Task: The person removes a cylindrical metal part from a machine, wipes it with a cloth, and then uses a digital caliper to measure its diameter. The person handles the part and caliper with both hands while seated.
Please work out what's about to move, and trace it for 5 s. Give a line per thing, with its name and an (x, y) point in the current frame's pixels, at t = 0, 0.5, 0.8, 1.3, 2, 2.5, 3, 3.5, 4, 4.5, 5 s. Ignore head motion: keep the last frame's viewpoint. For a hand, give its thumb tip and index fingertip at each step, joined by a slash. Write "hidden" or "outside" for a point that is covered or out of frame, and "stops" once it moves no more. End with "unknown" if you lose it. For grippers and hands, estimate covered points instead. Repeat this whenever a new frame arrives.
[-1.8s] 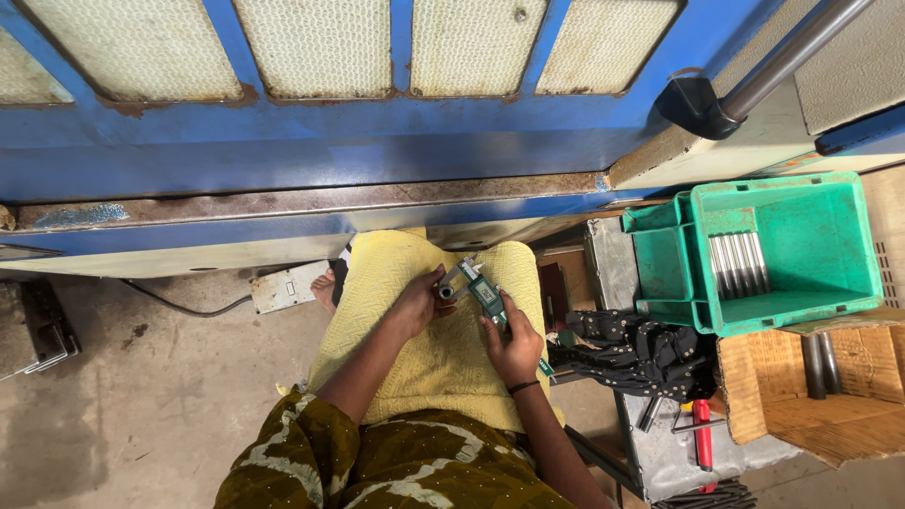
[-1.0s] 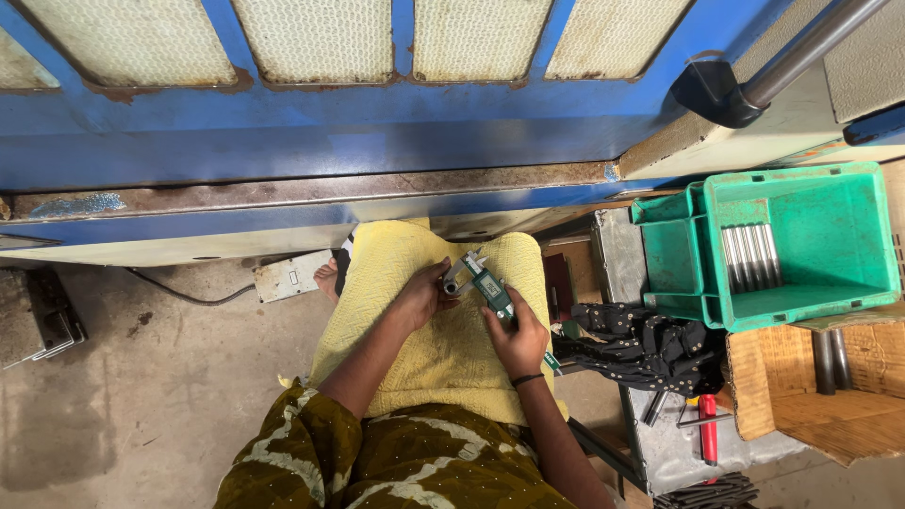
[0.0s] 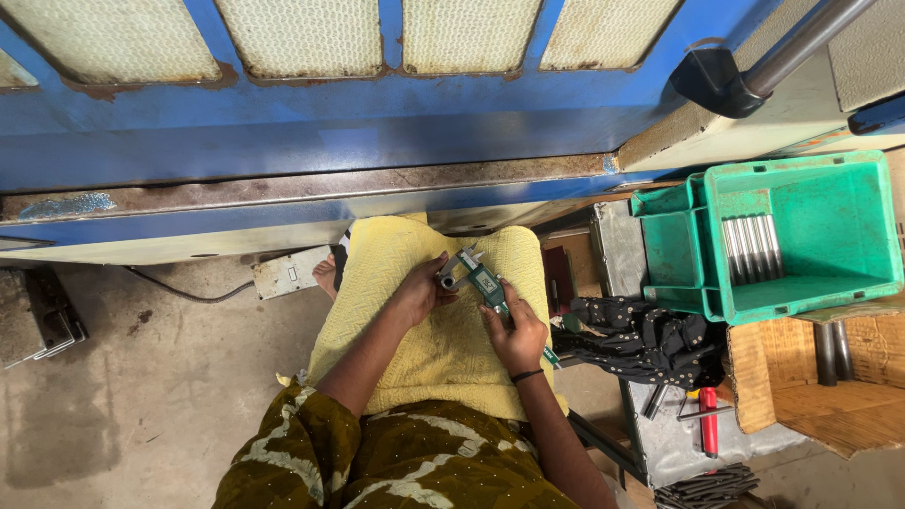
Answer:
cylindrical metal part: (447, 283) (447, 282) (446, 282) (435, 270) (423, 278) (417, 271) (433, 288) stops
green digital caliper: (489, 287) (489, 286) (488, 286) (533, 283) (480, 288) (489, 304) stops
left hand: (442, 253)/(452, 270) (442, 253)/(451, 269) (441, 255)/(451, 268) (423, 252)/(438, 252) (436, 252)/(439, 266) (412, 233)/(425, 253) (408, 249)/(423, 266) (403, 238)/(416, 265) stops
right hand: (481, 306)/(503, 277) (482, 306)/(504, 278) (482, 306)/(504, 280) (516, 298)/(540, 288) (473, 306)/(502, 278) (491, 327)/(512, 292) (484, 318)/(504, 299) (481, 321)/(499, 305) stops

